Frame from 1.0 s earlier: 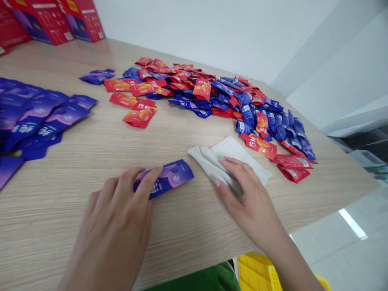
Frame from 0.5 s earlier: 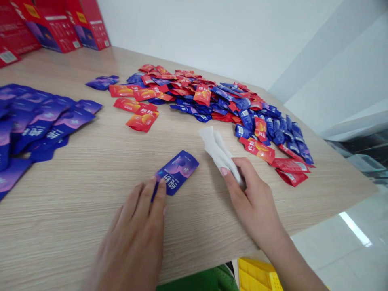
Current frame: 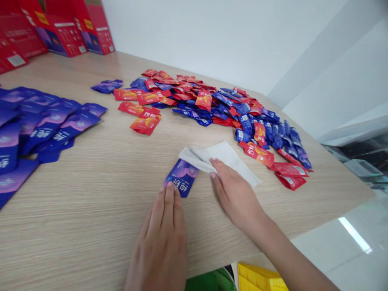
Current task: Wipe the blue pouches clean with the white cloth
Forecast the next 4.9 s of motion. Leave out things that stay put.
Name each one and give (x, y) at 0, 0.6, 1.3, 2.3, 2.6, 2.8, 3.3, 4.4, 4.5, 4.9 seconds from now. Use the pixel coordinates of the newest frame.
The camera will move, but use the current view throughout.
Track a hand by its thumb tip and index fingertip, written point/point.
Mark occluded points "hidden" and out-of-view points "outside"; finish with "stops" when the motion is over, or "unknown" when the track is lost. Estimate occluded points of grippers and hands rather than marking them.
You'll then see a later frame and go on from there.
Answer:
blue pouch: (182, 177) (174, 185) (191, 185) (187, 187) (187, 188) (188, 189) (182, 185) (190, 182) stops
white cloth: (219, 162) (189, 166) (219, 160) (202, 164) (197, 165) (198, 165) (200, 164) (214, 157) (225, 159) (215, 159)
left hand: (170, 232)/(180, 194) (175, 218)/(186, 190) (185, 223)/(187, 192) (183, 226)/(185, 196) (184, 226)/(186, 196) (183, 225)/(185, 195) (182, 220)/(183, 191) (183, 224)/(184, 192) stops
right hand: (210, 176)/(203, 164) (192, 183)/(180, 170) (213, 175)/(207, 162) (206, 183)/(194, 170) (205, 185)/(193, 170) (203, 186)/(191, 173) (202, 186)/(187, 170) (215, 177)/(204, 163) (218, 175)/(210, 161) (216, 176)/(205, 162)

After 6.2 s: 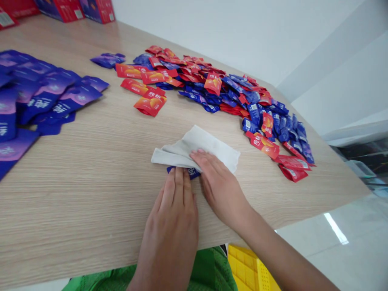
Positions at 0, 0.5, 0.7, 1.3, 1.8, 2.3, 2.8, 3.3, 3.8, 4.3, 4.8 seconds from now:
blue pouch: (190, 171) (190, 172) (197, 164) (199, 162) (198, 161) (202, 152) (198, 170) (193, 176) (191, 179) stops
white cloth: (196, 152) (193, 152) (218, 149) (232, 151) (232, 149) (239, 144) (223, 147) (214, 157) (190, 162) (195, 158) (194, 160)
left hand: (187, 206)/(188, 177) (184, 204)/(186, 175) (183, 204)/(186, 174) (183, 203)/(186, 173) (187, 192)/(186, 168) (192, 163)/(190, 161) (177, 192)/(180, 167) (185, 218)/(186, 183) (186, 217)/(186, 184) stops
right hand: (203, 174)/(183, 158) (208, 172)/(191, 155) (218, 166)/(206, 151) (226, 167)/(217, 150) (229, 161)/(220, 149) (245, 154)/(237, 145) (227, 164)/(217, 149) (215, 178)/(202, 162) (200, 188)/(180, 169) (209, 180)/(191, 161) (208, 181)/(189, 161)

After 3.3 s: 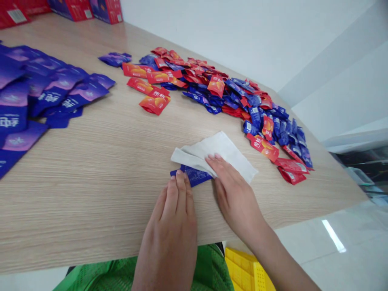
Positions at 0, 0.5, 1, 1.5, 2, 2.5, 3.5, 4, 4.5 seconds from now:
blue pouch: (194, 175) (192, 177) (190, 179) (191, 179) (192, 180) (194, 182) (194, 178) (194, 175) (199, 168)
white cloth: (215, 157) (192, 161) (196, 157) (196, 159) (197, 156) (196, 158) (196, 157) (202, 153) (214, 149)
right hand: (215, 178)/(203, 161) (201, 187)/(182, 167) (209, 179)/(192, 160) (209, 180)/(191, 160) (208, 177)/(190, 159) (210, 176)/(192, 159) (211, 175)/(191, 158) (213, 170)/(195, 156) (218, 165)/(205, 152)

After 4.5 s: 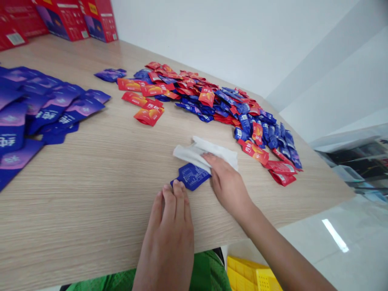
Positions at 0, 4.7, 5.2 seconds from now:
white cloth: (207, 156) (223, 156) (223, 156)
blue pouch: (295, 158) hidden (317, 150)

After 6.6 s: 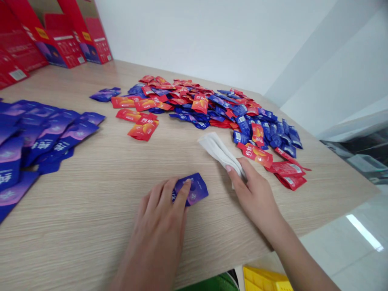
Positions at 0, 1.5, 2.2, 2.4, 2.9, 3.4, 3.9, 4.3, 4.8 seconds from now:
white cloth: (222, 156) (194, 172) (205, 166) (196, 169) (189, 171) (184, 172) (185, 172) (177, 178) (180, 176)
left hand: (174, 213)/(186, 186) (179, 224)/(180, 195) (182, 224)/(183, 196) stops
right hand: (227, 169)/(226, 169) (196, 188)/(191, 174) (202, 187)/(195, 169) (200, 191)/(189, 173) (198, 195)/(184, 176) (195, 193)/(184, 177) (197, 194)/(183, 177) (196, 196)/(181, 176) (195, 193)/(180, 177)

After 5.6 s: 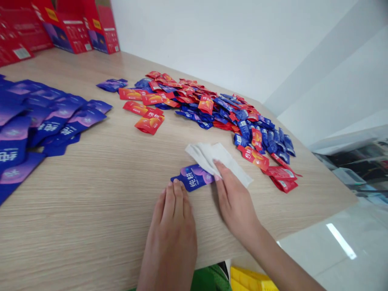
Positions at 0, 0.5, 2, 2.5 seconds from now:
white cloth: (218, 162) (233, 165) (203, 164) (208, 162)
right hand: (218, 180)/(210, 164) (224, 173)/(227, 157) (212, 185)/(198, 167) (216, 184)/(204, 166)

